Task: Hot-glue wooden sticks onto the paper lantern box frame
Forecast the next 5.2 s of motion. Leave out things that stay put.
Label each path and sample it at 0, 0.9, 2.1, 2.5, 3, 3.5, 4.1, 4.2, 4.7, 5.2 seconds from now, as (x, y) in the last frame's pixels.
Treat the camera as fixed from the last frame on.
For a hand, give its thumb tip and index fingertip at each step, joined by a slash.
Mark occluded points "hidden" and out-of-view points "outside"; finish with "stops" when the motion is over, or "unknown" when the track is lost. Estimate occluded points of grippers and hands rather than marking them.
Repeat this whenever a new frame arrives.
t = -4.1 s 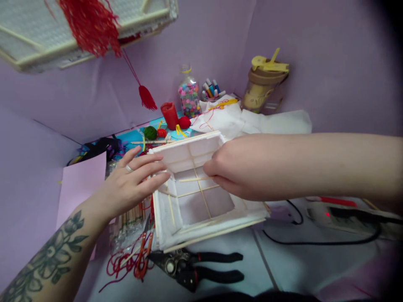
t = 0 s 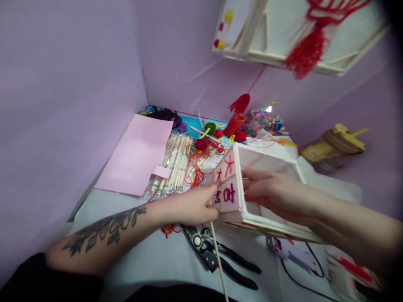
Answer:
paper lantern box with wooden frame: (261, 191) (260, 198) (274, 202) (272, 199) (271, 197) (270, 196) (269, 196) stops
wooden stick: (218, 256) (208, 252) (269, 185) (271, 186) stops
left hand: (217, 215)/(228, 188) (213, 204)/(221, 187) (240, 209)/(238, 188) (239, 210)/(239, 194) (236, 208)/(237, 194) stops

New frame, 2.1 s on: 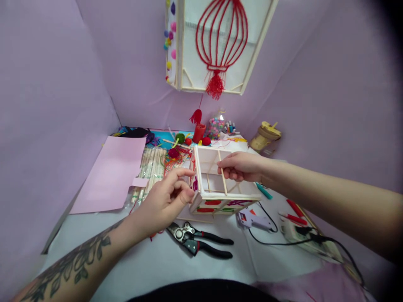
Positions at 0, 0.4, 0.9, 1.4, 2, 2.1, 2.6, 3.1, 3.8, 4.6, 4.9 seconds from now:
wooden stick: (222, 173) (224, 173) (225, 173) (225, 173) (226, 173) (226, 173) (225, 173) (225, 173) (225, 173) (208, 172) (214, 170)
left hand: (192, 188)/(194, 177) (194, 190)/(196, 181) (194, 190)/(196, 182) (193, 190)/(196, 181) (194, 190)/(196, 181) (193, 190)/(196, 181) (194, 190)/(196, 182) (193, 190)/(196, 182) (194, 190)/(197, 182) (197, 196)/(206, 188) (195, 194)/(203, 187)
right hand: (217, 167)/(219, 173) (218, 166)/(221, 173) (219, 166)/(222, 173) (220, 165)/(223, 171) (220, 167)/(223, 172) (220, 167)/(223, 172) (219, 167)/(222, 172) (218, 167)/(222, 173) (219, 166)/(223, 173) (204, 168)/(206, 174) (206, 162)/(210, 169)

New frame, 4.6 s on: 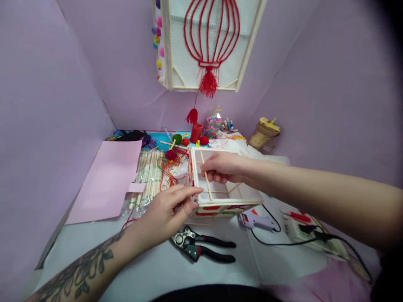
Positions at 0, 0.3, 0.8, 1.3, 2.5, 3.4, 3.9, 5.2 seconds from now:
wooden stick: (206, 174) (211, 172) (239, 273) (269, 273) (205, 233) (192, 226) (183, 251) (187, 231)
left hand: (195, 201)/(203, 192) (192, 199)/(200, 192) (171, 195)/(171, 199) (184, 220)/(180, 218) (176, 218)/(179, 217) (176, 212)/(179, 212) (182, 214)/(190, 194) (183, 179)/(185, 178)
right hand: (201, 170)/(204, 177) (204, 164)/(207, 171) (245, 270)/(240, 277) (256, 251)/(252, 250) (232, 205)/(228, 196) (239, 209)/(237, 192) (252, 212)/(257, 191) (241, 171)/(239, 164)

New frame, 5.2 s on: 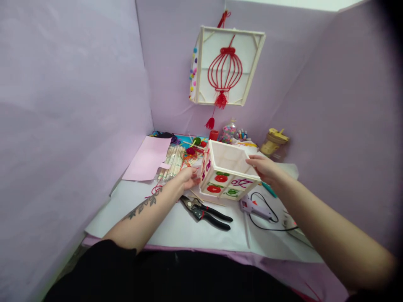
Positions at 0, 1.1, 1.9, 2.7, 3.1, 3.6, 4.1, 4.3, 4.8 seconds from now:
paper lantern box with wooden frame: (228, 171) (222, 163) (228, 164) (230, 162) (231, 164) (228, 166) stops
left hand: (198, 164)/(199, 166) (203, 144)/(207, 145) (207, 152)/(202, 151) (218, 145)/(216, 145) (218, 148)/(216, 148) (216, 149)/(218, 148) (217, 157)/(215, 151) (216, 158)/(211, 152) (214, 154)/(212, 152)

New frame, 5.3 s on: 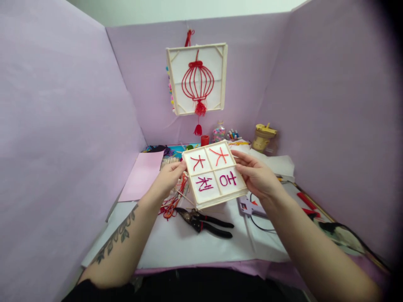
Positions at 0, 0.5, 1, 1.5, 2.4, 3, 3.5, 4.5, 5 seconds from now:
paper lantern box with wooden frame: (213, 174) (208, 172) (211, 179) (212, 179) (216, 179) (214, 162) (209, 169) (206, 167) (205, 167)
lavender hot glue gun: (252, 206) (252, 206) (252, 206) (252, 206) (252, 206) (252, 206) (252, 206) (260, 203) (262, 183)
left hand: (191, 163)/(192, 170) (191, 185)/(190, 187) (210, 208)/(211, 214) (194, 149)/(196, 139) (206, 149)/(209, 143) (199, 139)/(199, 134) (192, 145)/(192, 142) (192, 147)/(191, 145) (193, 148)/(193, 147)
right hand: (232, 167)/(230, 152) (213, 155)/(206, 145) (209, 159)/(199, 156) (210, 158)/(201, 151) (231, 159)/(230, 162) (221, 139)/(220, 142) (219, 142)/(220, 143) (258, 205)/(257, 200) (252, 190)/(245, 185)

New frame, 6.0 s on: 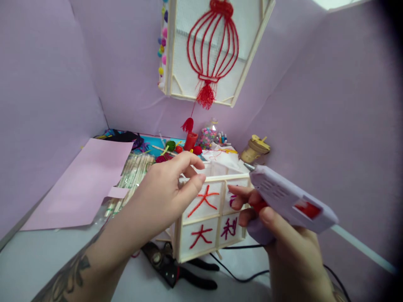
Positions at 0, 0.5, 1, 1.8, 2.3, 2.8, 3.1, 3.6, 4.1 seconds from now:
paper lantern box with wooden frame: (210, 211) (213, 213) (220, 210) (209, 210) (210, 210) (215, 212) stops
lavender hot glue gun: (290, 202) (296, 214) (292, 209) (271, 193) (274, 195) (275, 222) (275, 239) stops
left hand: (202, 176)/(203, 173) (204, 180)/(207, 176) (223, 194)/(227, 186) (231, 196)/(231, 186) (230, 195)/(230, 185) (228, 194)/(229, 183) (228, 196)/(228, 186) stops
right hand: (259, 207)/(243, 194) (268, 214)/(265, 208) (254, 201)/(260, 196) (247, 194)/(256, 188) (248, 194)/(258, 189) unknown

